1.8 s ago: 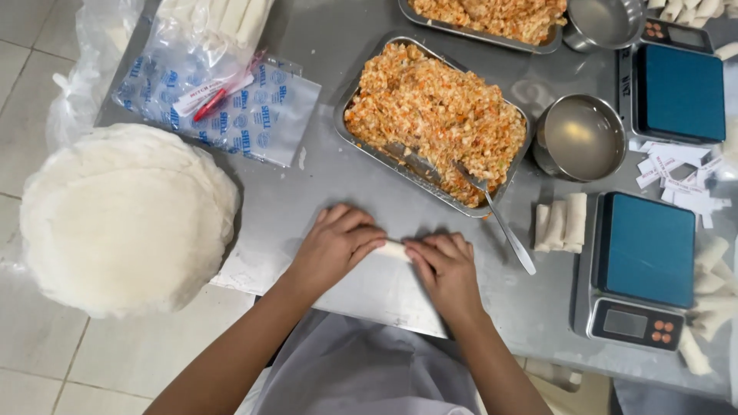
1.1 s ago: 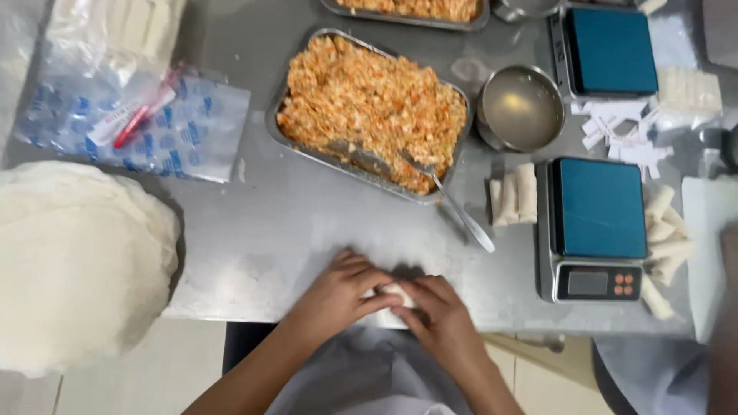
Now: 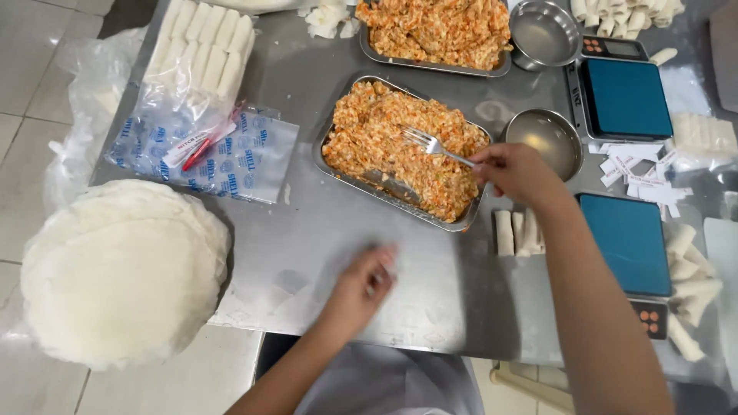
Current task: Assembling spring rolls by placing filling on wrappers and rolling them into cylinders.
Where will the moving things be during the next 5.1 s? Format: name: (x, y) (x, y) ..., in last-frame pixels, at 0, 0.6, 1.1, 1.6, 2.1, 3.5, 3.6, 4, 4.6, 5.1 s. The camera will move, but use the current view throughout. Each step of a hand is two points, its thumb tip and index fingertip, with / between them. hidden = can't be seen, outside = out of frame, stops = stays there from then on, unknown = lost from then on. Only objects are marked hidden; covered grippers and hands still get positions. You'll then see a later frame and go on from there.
metal fork: (452, 154) (508, 231) (525, 238) (410, 224) (472, 177) (486, 207) stops
thin white spring roll wrapper: hidden hidden hidden hidden (112, 280) (378, 274) (382, 273) (383, 279) (388, 283) (387, 287)
left hand: (385, 272)/(390, 254) (322, 163)/(313, 158) (335, 195)/(324, 189) (325, 239)/(317, 223) (219, 303)/(198, 280) (397, 338)/(393, 327) (398, 333)/(395, 334) (415, 336)/(410, 326) (391, 318)/(385, 305) (403, 302)/(424, 287)
right hand: (482, 170)/(474, 169) (546, 229)/(524, 227) (556, 286)/(540, 248) (452, 272)/(434, 237) (499, 204)/(484, 178) (414, 335)/(420, 297) (420, 334)/(421, 301) (425, 334)/(434, 297) (431, 317)/(422, 319) (431, 318)/(432, 303)

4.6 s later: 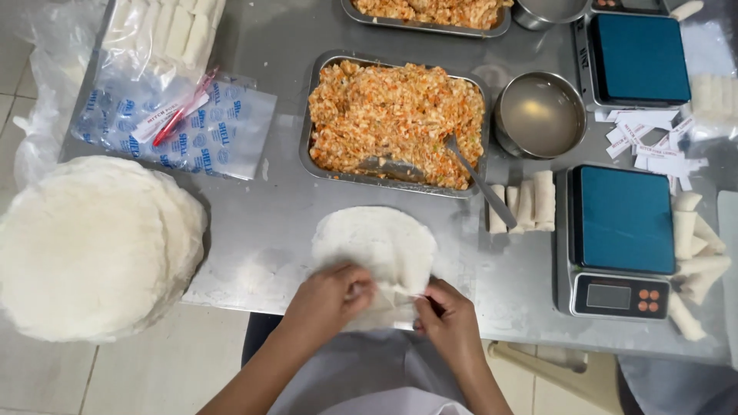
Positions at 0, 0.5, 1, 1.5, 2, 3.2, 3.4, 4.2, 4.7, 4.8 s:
thin white spring roll wrapper: (374, 265) (372, 270) (376, 272) (376, 272) (377, 276) (403, 276) (409, 272) (413, 283) (417, 276) (420, 283)
left hand: (375, 302)/(370, 288) (388, 285)/(409, 270) (409, 286)/(408, 265) (407, 262)/(413, 243) (404, 267)/(408, 251) (379, 238)/(383, 235) (371, 239)/(377, 241) (395, 244)/(397, 243) (392, 261)/(389, 253) (385, 260)/(379, 270)
right hand: (417, 301)/(409, 302) (418, 301)/(420, 286) (427, 281)/(424, 268) (426, 260)/(424, 241) (413, 267)/(418, 241) (439, 242)/(436, 241) (456, 242)/(445, 247) (417, 254)/(426, 242) (446, 251)/(444, 237) (413, 259)/(415, 248)

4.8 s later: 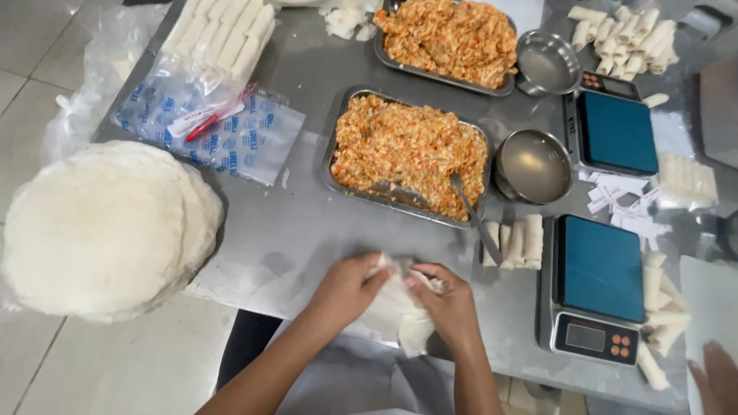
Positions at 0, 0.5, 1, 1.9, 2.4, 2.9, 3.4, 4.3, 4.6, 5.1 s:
metal fork: (475, 218) (475, 218) (475, 218) (471, 215) (491, 210) (423, 188) (392, 259) (446, 234) (472, 225) (473, 208)
thin white spring roll wrapper: (415, 303) (441, 280) (426, 282) (366, 260) (366, 260) (366, 260) (366, 260) (357, 276) (367, 250) (357, 273)
thin white spring roll wrapper: (386, 294) (374, 277) (114, 222) stops
small portion of orange filling: hidden hidden hidden hidden hidden (352, 151) (345, 233) (350, 268) stops
left hand: (390, 275)/(383, 284) (340, 248)/(345, 255) (85, 164)/(74, 147) (330, 237)/(332, 223) (288, 227)/(293, 209) (332, 187)/(330, 167) (317, 279)/(321, 262) (336, 327)/(338, 320) (361, 241)/(362, 237) (329, 321)/(331, 320)
right hand: (414, 278)/(415, 269) (481, 263)/(483, 267) (447, 279)/(464, 243) (491, 240)/(485, 211) (520, 251)/(501, 213) (470, 217)/(444, 193) (436, 286)/(412, 258) (478, 275)/(457, 242) (416, 248)/(403, 233) (501, 245)/(492, 226)

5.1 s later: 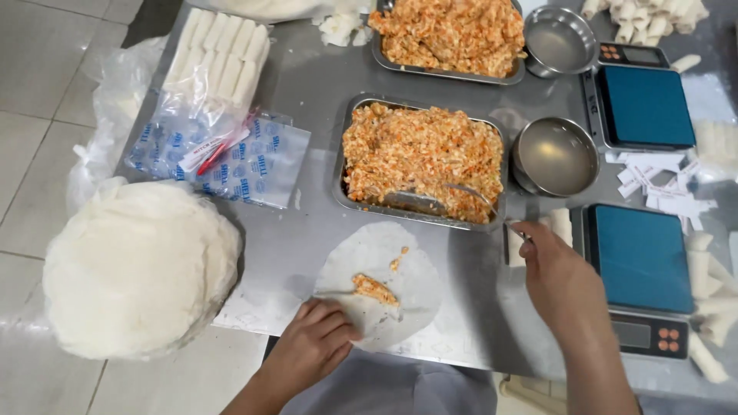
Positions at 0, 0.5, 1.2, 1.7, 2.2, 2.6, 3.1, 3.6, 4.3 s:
metal fork: (494, 209) (446, 262) (427, 295) (493, 212) (497, 229) stops
left hand: (355, 336)/(357, 334) (359, 282)/(368, 270) (364, 354)/(364, 330) (366, 335)/(364, 329) (375, 258)/(374, 261) (367, 319)/(363, 312) (324, 303)/(338, 286) (370, 307)/(398, 298) (366, 311)/(389, 296)
right hand: (527, 245)/(516, 224) (478, 288)/(468, 273) (467, 324)/(438, 299) (522, 255)/(497, 224) (379, 322)/(365, 293) (376, 323)/(372, 310) (350, 300)/(341, 285) (435, 314)/(433, 304) (526, 205)/(525, 191)

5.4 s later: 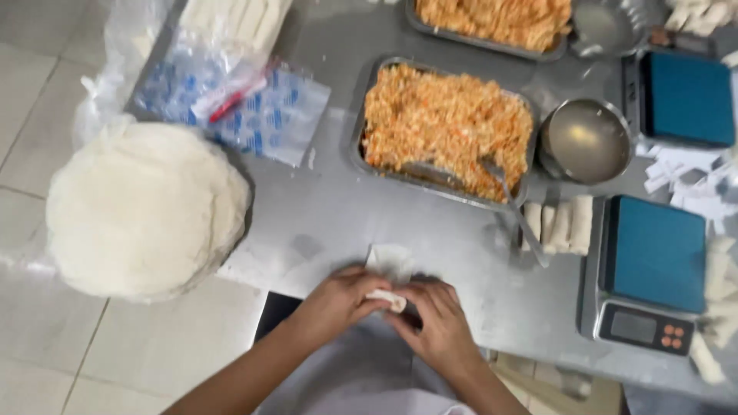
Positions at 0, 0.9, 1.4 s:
thin white spring roll wrapper: (387, 290) (389, 276) (392, 252)
left hand: (387, 310)/(389, 296) (376, 280)/(377, 270) (377, 267)/(387, 244)
right hand: (386, 323)/(397, 290) (397, 288)/(392, 272) (398, 272)/(395, 246)

